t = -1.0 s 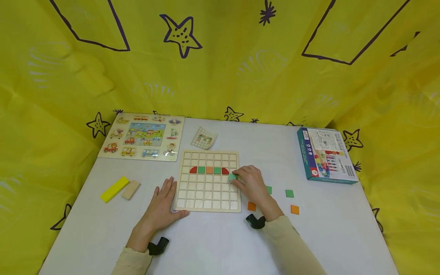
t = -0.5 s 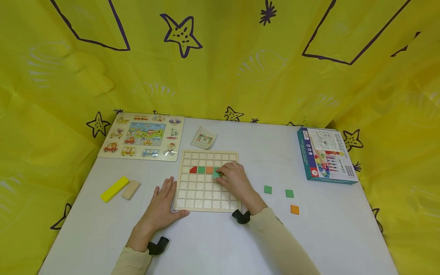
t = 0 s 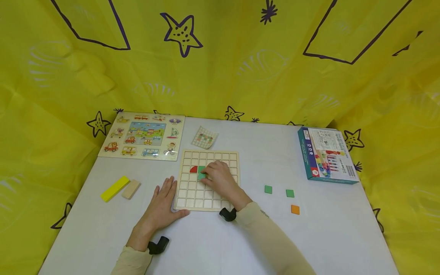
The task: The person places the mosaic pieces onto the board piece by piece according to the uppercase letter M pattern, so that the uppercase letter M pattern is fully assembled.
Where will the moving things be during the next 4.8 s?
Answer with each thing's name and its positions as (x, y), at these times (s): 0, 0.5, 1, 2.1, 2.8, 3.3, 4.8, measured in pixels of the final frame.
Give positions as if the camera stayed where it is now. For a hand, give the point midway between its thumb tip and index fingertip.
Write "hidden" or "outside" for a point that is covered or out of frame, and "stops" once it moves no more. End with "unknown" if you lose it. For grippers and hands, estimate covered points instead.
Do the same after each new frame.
right hand: (203, 178) (197, 178) (196, 178) (207, 177) (250, 180) (271, 189) (272, 191)

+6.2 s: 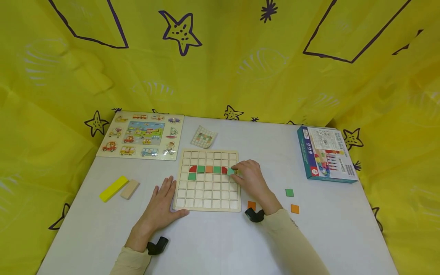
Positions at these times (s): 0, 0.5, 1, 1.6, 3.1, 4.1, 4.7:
green square tile: (231, 171) (214, 174) (209, 176) stops
right hand: (234, 174) (217, 175) (213, 178) (212, 179) (245, 177) (293, 192) (288, 189)

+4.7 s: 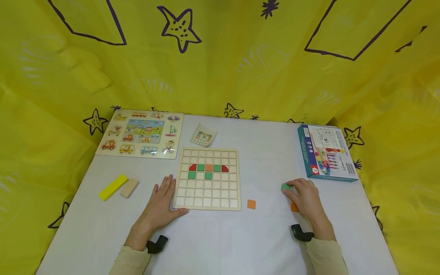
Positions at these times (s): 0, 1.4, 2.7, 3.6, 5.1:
green square tile: (285, 187) (226, 176) stops
orange square tile: (252, 204) (252, 204) (252, 204) (251, 203) (228, 186)
right hand: (289, 188) (227, 177) (241, 183) (254, 202) (230, 188)

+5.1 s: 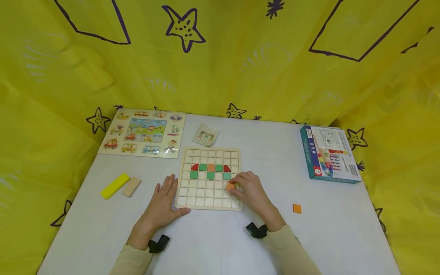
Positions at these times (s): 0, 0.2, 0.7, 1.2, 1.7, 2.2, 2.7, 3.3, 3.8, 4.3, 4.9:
orange square tile: (230, 186) (217, 186) (199, 185) (194, 183) stops
orange square tile: (297, 209) (297, 209) (297, 209) (297, 209) (297, 209) (297, 209) (297, 209) (297, 209) (297, 209) (296, 208) (282, 199)
right hand: (232, 189) (218, 189) (200, 186) (195, 184) (194, 184) (200, 183) (229, 182) (273, 191) (295, 204) (299, 209) (284, 200)

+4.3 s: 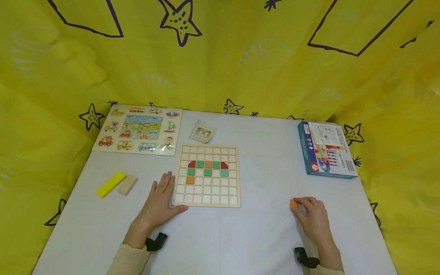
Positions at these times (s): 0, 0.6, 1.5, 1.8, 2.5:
orange square tile: (294, 204) (279, 195) (240, 182) (231, 181) hidden
right hand: (296, 205) (282, 197) (242, 184) (233, 183) unknown

